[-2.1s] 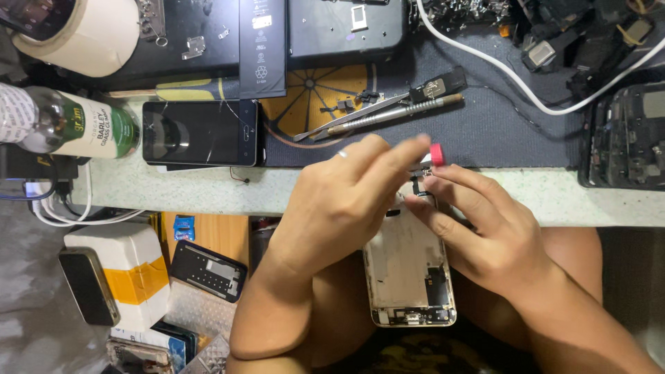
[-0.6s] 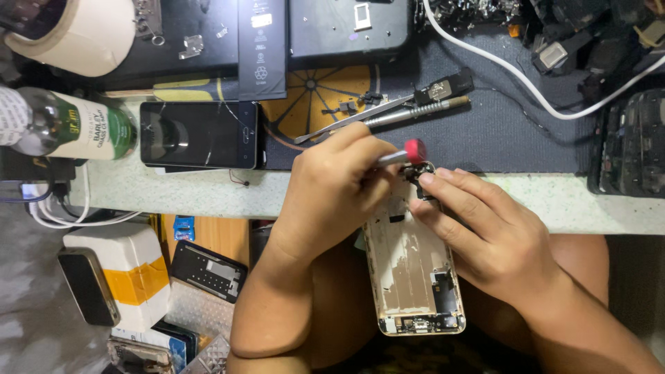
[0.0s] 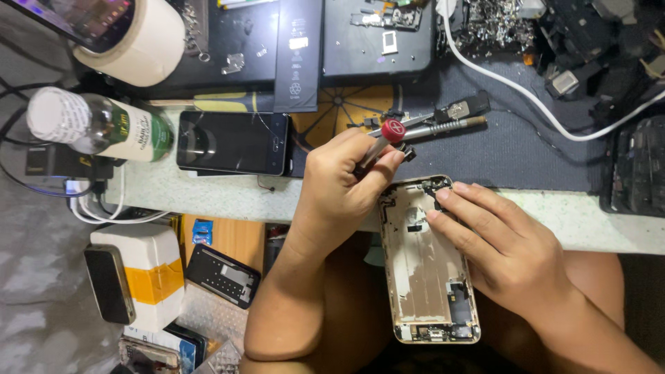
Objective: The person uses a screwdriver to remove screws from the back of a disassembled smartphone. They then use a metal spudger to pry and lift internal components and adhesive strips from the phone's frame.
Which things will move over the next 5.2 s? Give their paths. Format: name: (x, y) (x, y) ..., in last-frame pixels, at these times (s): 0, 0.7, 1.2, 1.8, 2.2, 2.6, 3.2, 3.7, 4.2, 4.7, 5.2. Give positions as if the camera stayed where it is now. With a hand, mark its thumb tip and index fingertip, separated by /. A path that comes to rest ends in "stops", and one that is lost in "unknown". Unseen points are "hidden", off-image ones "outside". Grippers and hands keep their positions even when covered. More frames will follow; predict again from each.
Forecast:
precision screwdriver with red cap: (377, 149) (354, 121) (355, 151) (418, 186) (424, 188) (434, 199) (420, 184) (340, 137) (349, 125) (424, 192) (414, 197)
small black phone component: (406, 152) (373, 129) (350, 112) stops
left hand: (396, 153)/(386, 158) (344, 123)/(342, 117) (384, 155)/(375, 142) (418, 198)/(411, 178) (414, 193)/(411, 183) (417, 193)/(420, 184) (415, 191)/(410, 171) (350, 134)/(342, 137) (350, 129)/(347, 126) (412, 195)/(417, 180) (408, 196)/(417, 180)
right hand: (456, 236)/(434, 208) (458, 231)/(435, 208) (446, 233)/(435, 208) (440, 230)/(435, 208) (445, 232)/(440, 212) (450, 233)/(445, 215) (443, 231)/(438, 209) stops

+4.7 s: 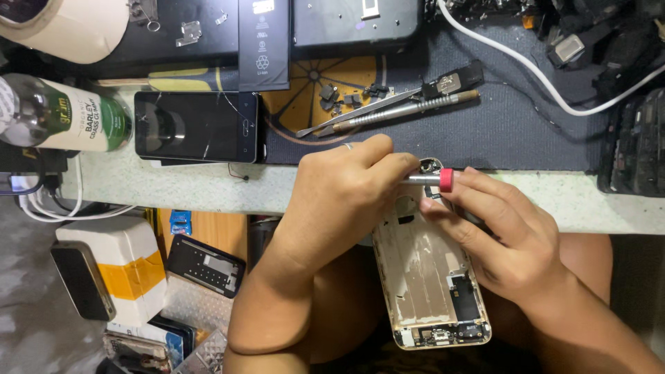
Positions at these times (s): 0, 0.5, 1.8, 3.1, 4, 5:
precision screwdriver with red cap: (418, 180) (407, 186) (418, 176) (407, 168) (327, 181) (382, 261)
gold smartphone rear housing: (428, 258) (428, 260) (427, 260) (430, 264) (509, 242) (488, 256)
left hand: (404, 183)/(409, 166) (400, 184)/(409, 166) (404, 187)/(408, 166) (404, 178)/(406, 158) (363, 154)/(358, 129) (385, 238)/(406, 221)
right hand: (435, 219)/(429, 203) (437, 221)/(430, 200) (435, 223)/(428, 205) (435, 222)/(434, 204) (492, 204)/(479, 151) (492, 245)/(491, 198)

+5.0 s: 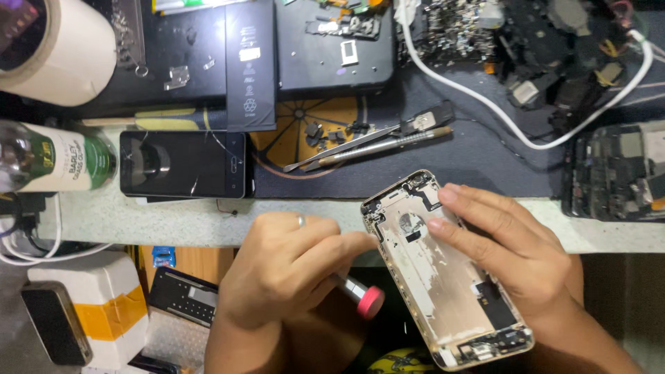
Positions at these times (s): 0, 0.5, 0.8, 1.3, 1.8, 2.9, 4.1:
precision screwdriver with red cap: (348, 286) (375, 240) (376, 239) (375, 241) (373, 240) (357, 268) (338, 275)
gold smartphone rear housing: (445, 270) (430, 271) (430, 270) (430, 271) (436, 267) (460, 266) (419, 187)
left hand: (350, 263)/(367, 245) (367, 220)/(380, 190) (365, 221)/(378, 191) (364, 223)/(379, 191) (364, 221)/(374, 192) (356, 238)/(363, 218) (342, 225)/(347, 209)
right hand: (448, 259)/(441, 217) (433, 262)/(421, 219) (427, 260)/(417, 216) (428, 258)/(419, 216) (432, 251)/(425, 209) (460, 236)/(448, 209) (395, 259)/(433, 201)

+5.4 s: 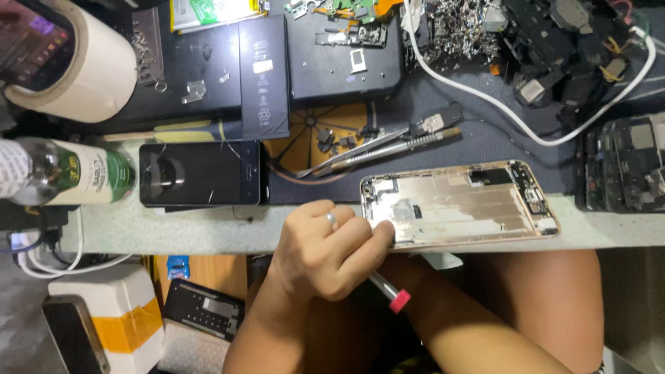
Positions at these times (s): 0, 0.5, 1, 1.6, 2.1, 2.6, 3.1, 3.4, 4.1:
precision screwdriver with red cap: (379, 283) (377, 285) (407, 362) (434, 254) (425, 240) (416, 221) stops
gold smartphone rear housing: (457, 206) (441, 195) (436, 250) (437, 260) (435, 259) (436, 265) (435, 261) (438, 261) (435, 269)
left hand: (380, 238)/(385, 222) (371, 231)/(376, 217) (410, 332)/(410, 289) (418, 227)/(416, 217) (422, 220)/(412, 219) (413, 222)/(407, 213) (413, 228)/(407, 217) (413, 227)/(405, 218) (411, 226)/(402, 220)
right hand: (384, 237)/(387, 223) (403, 341)/(398, 336) (461, 235)/(462, 216) (464, 243)/(461, 227) (472, 241)/(459, 226) (465, 240)/(460, 229) stops

